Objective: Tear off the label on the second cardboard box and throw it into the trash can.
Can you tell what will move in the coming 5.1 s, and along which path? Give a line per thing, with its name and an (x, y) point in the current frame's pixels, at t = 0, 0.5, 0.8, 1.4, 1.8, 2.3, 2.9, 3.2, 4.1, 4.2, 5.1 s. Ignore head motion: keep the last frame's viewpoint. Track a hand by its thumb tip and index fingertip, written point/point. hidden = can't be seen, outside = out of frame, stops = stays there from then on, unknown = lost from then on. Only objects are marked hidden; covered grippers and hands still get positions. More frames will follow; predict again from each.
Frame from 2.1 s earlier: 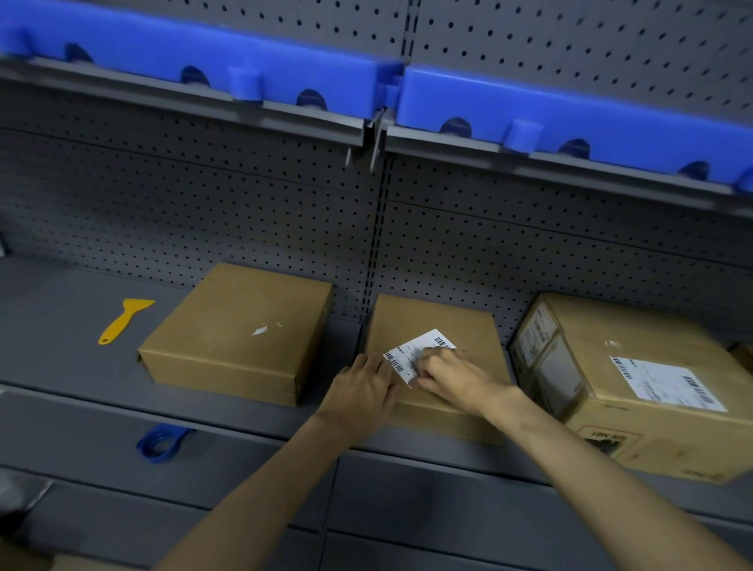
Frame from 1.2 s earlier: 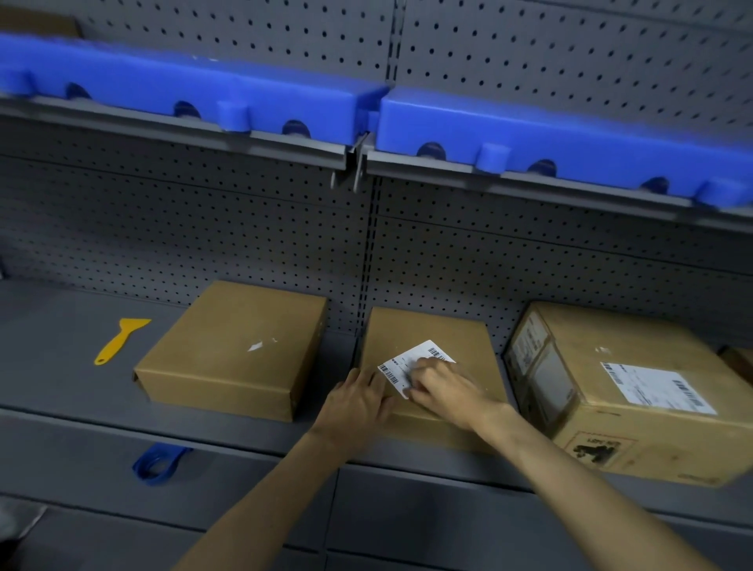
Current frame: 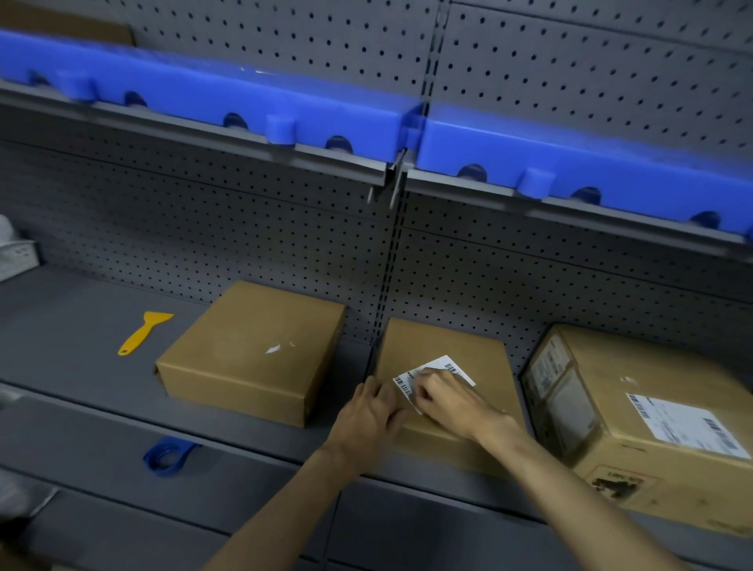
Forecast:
right hand: (422, 393)/(428, 403) (398, 373)/(406, 381) (405, 372)/(415, 379) (399, 378)/(409, 385) (396, 377)/(404, 384) (401, 377)/(407, 385) (409, 376)/(415, 382) (405, 377)/(408, 387) (404, 375)/(404, 383) (401, 373)/(401, 376) (404, 372)/(407, 379)

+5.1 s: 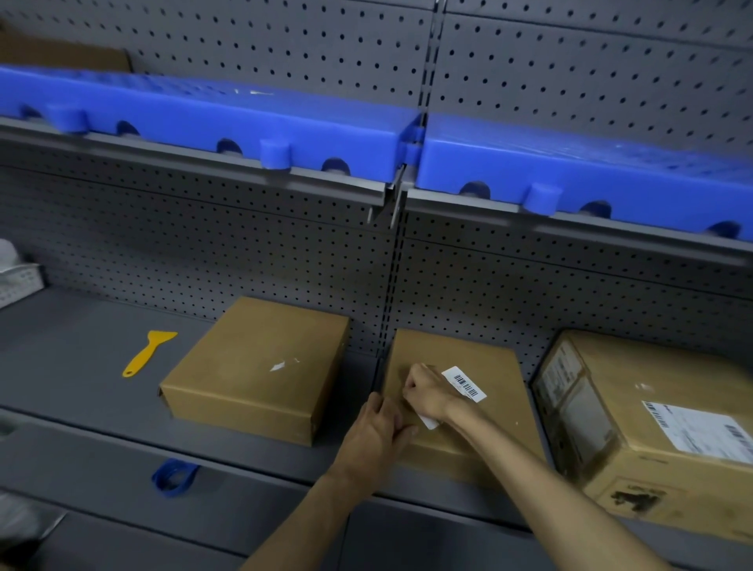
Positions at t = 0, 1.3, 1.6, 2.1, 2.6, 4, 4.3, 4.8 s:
white barcode shipping label: (456, 389) (456, 389) (433, 408) (458, 389) (433, 412) (454, 389) (441, 396) (455, 384)
left hand: (413, 426)/(396, 426) (415, 424)/(399, 422) (415, 423)/(398, 423) (416, 422)/(399, 416) (415, 422)/(396, 418) (416, 422)/(400, 414) (415, 424)/(397, 421) (424, 422)/(410, 413)
right hand: (411, 386)/(415, 393) (406, 395)/(412, 394) (415, 393)/(427, 406) (406, 392)/(414, 393) (411, 389)/(433, 406) (428, 395)/(441, 411) (441, 382)/(457, 399) (432, 393)/(433, 403)

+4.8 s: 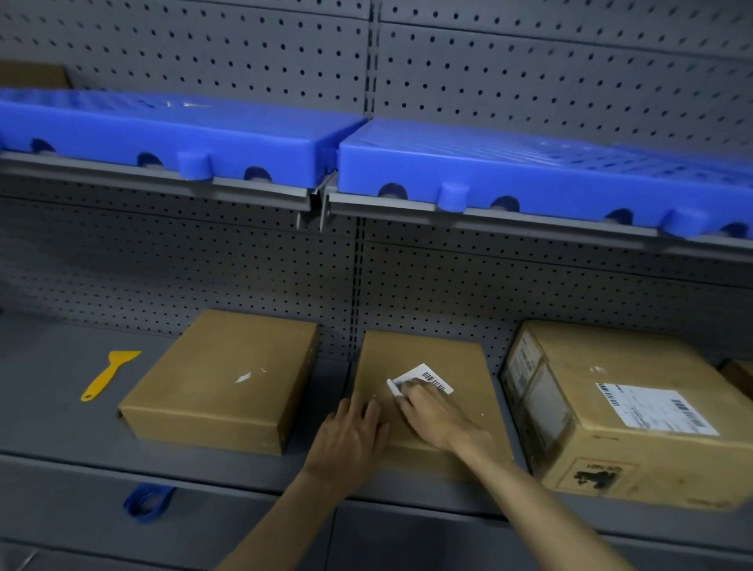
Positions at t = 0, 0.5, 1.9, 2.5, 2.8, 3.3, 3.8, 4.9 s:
white barcode shipping label: (420, 380) (412, 385) (420, 380) (356, 382) (339, 403) hidden hidden hidden
left hand: (388, 421)/(377, 413) (387, 423)/(371, 411) (435, 406)/(422, 344) (382, 394)/(356, 388) (344, 401)/(339, 399) (353, 423)/(354, 427) (362, 423)/(357, 427) (363, 424)/(360, 425)
right hand: (398, 391)/(400, 402) (417, 382)/(418, 396) (425, 398)/(437, 421) (434, 401)/(435, 413) (399, 408)/(403, 417) (378, 384)/(380, 392) stops

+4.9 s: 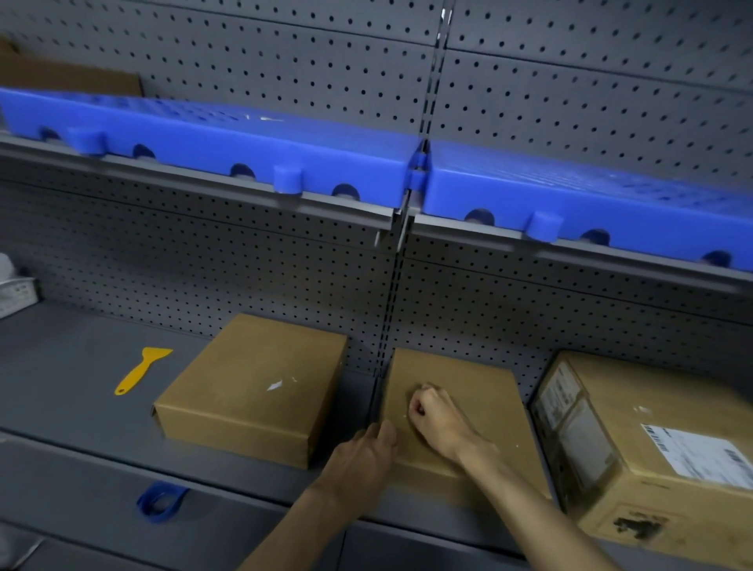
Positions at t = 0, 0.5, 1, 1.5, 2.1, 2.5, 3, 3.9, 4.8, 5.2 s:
right hand: (413, 405)/(412, 416) (416, 408)/(412, 420) (413, 409)/(409, 422) (408, 405)/(409, 420) (412, 402)/(413, 415) (409, 406)/(410, 419) (408, 406)/(411, 419) (411, 409)/(413, 421) (408, 407)/(410, 420) (424, 414)/(429, 423)

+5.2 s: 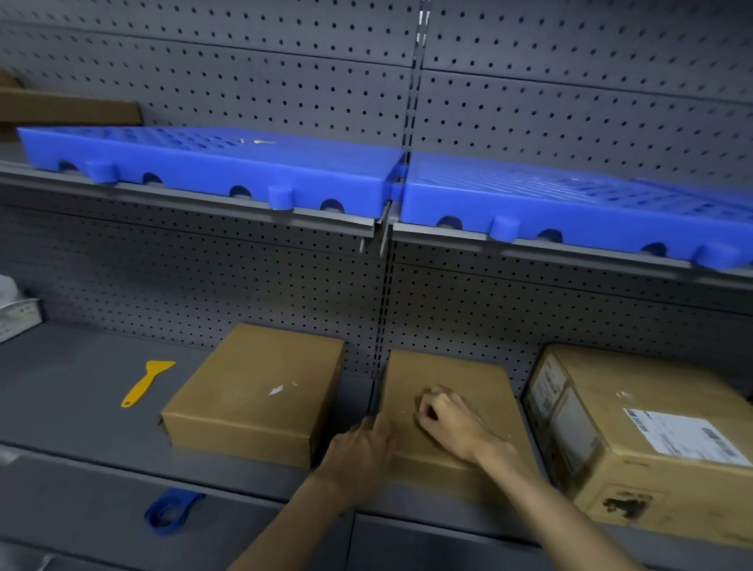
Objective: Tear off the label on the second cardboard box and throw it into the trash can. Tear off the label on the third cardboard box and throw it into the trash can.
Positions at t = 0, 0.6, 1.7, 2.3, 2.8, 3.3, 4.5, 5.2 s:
white barcode shipping label: hidden (413, 405) hidden (552, 413) outside outside outside hidden
left hand: (396, 435)/(387, 436) (404, 420)/(414, 390) (415, 408)/(419, 410) (568, 434)/(538, 412) outside outside outside outside
right hand: (418, 410)/(423, 418) (471, 420)/(475, 421) (467, 425)/(470, 426) (610, 433)/(617, 443) outside unknown

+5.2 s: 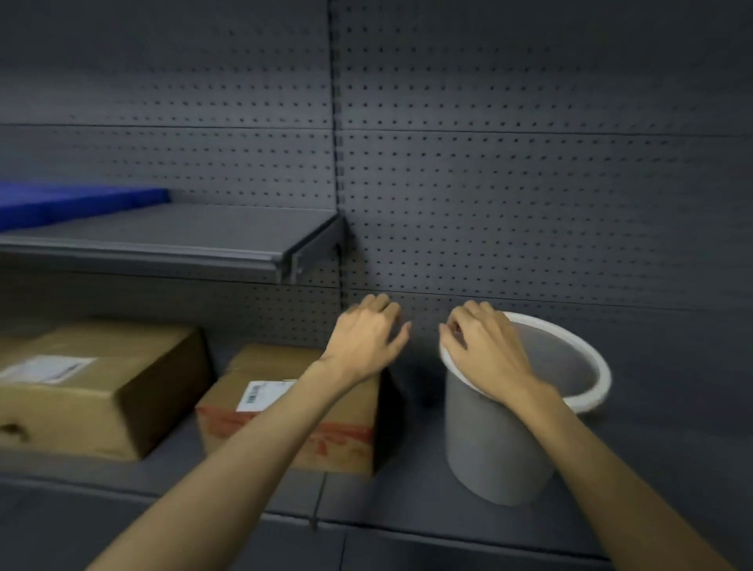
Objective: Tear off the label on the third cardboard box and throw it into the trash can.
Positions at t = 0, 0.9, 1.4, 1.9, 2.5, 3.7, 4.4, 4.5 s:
left hand: (407, 323)/(391, 325) outside outside outside outside outside stops
right hand: (446, 328)/(458, 336) outside outside outside/(16, 360) outside outside outside outside

